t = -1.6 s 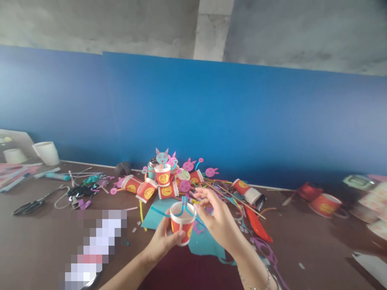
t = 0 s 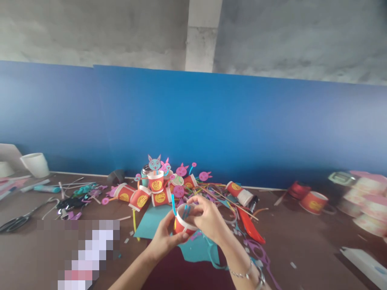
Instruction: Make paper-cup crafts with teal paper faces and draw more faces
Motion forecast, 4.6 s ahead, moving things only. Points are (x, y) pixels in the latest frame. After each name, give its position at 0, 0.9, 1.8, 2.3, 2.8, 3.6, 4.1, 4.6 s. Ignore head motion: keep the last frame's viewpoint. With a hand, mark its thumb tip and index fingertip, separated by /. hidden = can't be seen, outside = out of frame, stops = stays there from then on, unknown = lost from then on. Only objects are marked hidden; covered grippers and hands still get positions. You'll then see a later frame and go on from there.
red paper cup with blue straw arms: (184, 221) (184, 222) (184, 222) (179, 219) (182, 219) (181, 228) (185, 213) (178, 211)
left hand: (188, 234)/(187, 210) (185, 232)/(188, 211) (185, 229)/(186, 211) (174, 214)/(177, 199) (183, 201)/(181, 202) (191, 206)/(185, 210) (187, 215)/(185, 205) unknown
right hand: (188, 218)/(187, 206) (194, 215)/(194, 211) (194, 217)/(191, 204) (195, 217)/(189, 215) (197, 214)/(187, 208) (198, 224)/(188, 226) (201, 208)/(193, 198) (211, 204)/(205, 202)

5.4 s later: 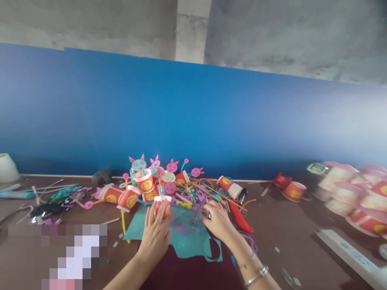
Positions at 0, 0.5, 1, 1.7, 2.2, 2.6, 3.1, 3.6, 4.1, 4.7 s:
red paper cup with blue straw arms: (162, 208) (152, 206) (151, 205) (150, 210) stops
teal paper sheet: (180, 231) (175, 231) (176, 250) (184, 254) (185, 259) (187, 247) (185, 253) (185, 256) (188, 248) (176, 250)
small clear tape roll: hidden (206, 220) (206, 220) (206, 220) (211, 217) (158, 266) (164, 267) (160, 249) (151, 256) (170, 249)
left hand: (166, 226)/(176, 214) (159, 224)/(160, 209) (154, 221)/(160, 208) (174, 258)/(183, 235) (160, 244)/(173, 226) (154, 239)/(166, 226) (138, 247)/(148, 235) (134, 265)/(153, 247) (162, 274)/(166, 232) (166, 268)/(174, 239)
right hand: (204, 214)/(201, 210) (185, 257)/(186, 257) (204, 271)/(202, 277) (197, 245)/(194, 231) (212, 220)/(213, 222) (172, 273)/(167, 267) (178, 274)/(170, 260) (178, 236)/(167, 243) (172, 252)/(165, 242) (180, 244)/(174, 240)

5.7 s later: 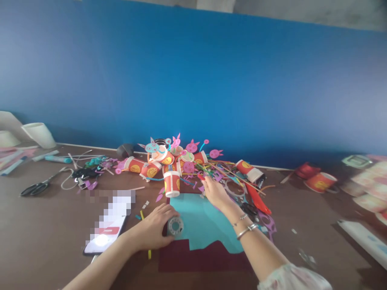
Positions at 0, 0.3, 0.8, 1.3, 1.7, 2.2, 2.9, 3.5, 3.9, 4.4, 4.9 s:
white marker with red end: hidden (197, 185) (199, 186) (202, 187) (186, 215) (184, 216) (181, 196) (162, 212) (156, 216) (159, 208) (169, 202)
left hand: (170, 238)/(181, 219) (172, 239)/(182, 219) (172, 241)/(183, 216) (181, 258)/(186, 229) (190, 263)/(188, 231) (190, 258)/(189, 233) (184, 252)/(187, 232) (189, 254)/(189, 236) (188, 254)/(189, 236) (189, 251)/(187, 232) (185, 250)/(186, 232)
right hand: (204, 182)/(203, 184) (195, 187)/(195, 189) (205, 187)/(207, 174) (205, 188)/(197, 183) (180, 214)/(183, 206) (179, 214)/(182, 208) (173, 207)/(170, 211) (160, 222)/(166, 227) (156, 226)/(162, 227) (158, 217)/(164, 221) (166, 210)/(170, 216)

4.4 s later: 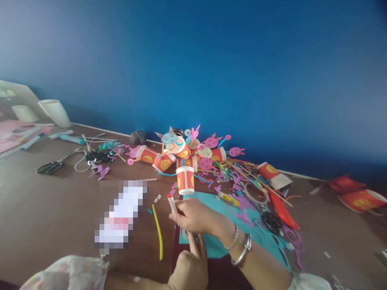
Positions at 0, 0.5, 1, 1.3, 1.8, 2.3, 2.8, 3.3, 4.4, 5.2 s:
white marker with red end: (173, 206) (184, 201) (197, 204) (208, 210) (216, 228) (221, 244) (221, 254) (227, 256) (213, 260) (188, 274)
left hand: (201, 255)/(199, 234) (197, 254)/(199, 233) (196, 254)/(199, 233) (193, 253)/(198, 233) (187, 254)/(196, 233) (185, 239)/(196, 226) (184, 235)/(190, 233) (191, 231)/(192, 236) (188, 219)/(186, 224) (189, 220)/(188, 223)
right hand: (171, 216)/(177, 220) (180, 209)/(184, 216) (192, 205)/(190, 212) (201, 209)/(198, 216) (207, 223)/(205, 228) (209, 235)/(210, 242) (210, 247)/(212, 254) (212, 243)/(206, 234) (206, 249)/(199, 239) (188, 268)/(179, 257)

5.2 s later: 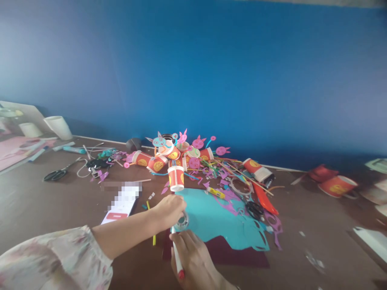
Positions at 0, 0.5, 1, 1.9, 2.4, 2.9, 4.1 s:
small clear tape roll: (182, 221) (182, 221) (182, 222) (181, 222) (181, 221) (181, 221) (197, 227)
white marker with red end: (177, 255) (177, 254) (190, 252) (206, 224) (208, 219) (213, 213) (217, 206)
left hand: (180, 213)/(179, 216) (180, 212)/(179, 217) (180, 212)/(180, 217) (181, 212)/(179, 216) (181, 212)/(179, 215) (181, 211)/(180, 210) (198, 240)/(199, 221)
right hand: (177, 250)/(170, 242) (179, 247)/(171, 243) (189, 250)/(180, 243) (199, 224)/(194, 229) (202, 218)/(198, 222) (211, 210)/(206, 211) (214, 204)/(211, 205)

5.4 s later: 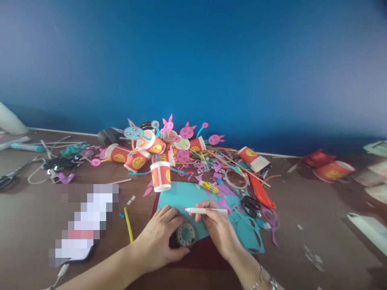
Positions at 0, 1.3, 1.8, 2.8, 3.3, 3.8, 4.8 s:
small clear tape roll: (186, 234) (183, 234) (179, 236) (183, 234) (186, 234) (196, 234) (197, 233)
white marker with red end: (207, 211) (198, 266) (187, 254) (203, 243) (218, 209) stops
left hand: (185, 252)/(191, 226) (186, 248)/(191, 226) (184, 246)/(187, 228) (188, 251)/(189, 227) (186, 253)/(189, 224) (197, 248)/(197, 228) (197, 246)/(200, 224)
right hand: (205, 208)/(200, 210) (196, 251)/(193, 258) (185, 252)/(184, 248) (196, 240)/(193, 244) (215, 208)/(212, 214) (222, 203)/(218, 205) (220, 205)/(216, 208)

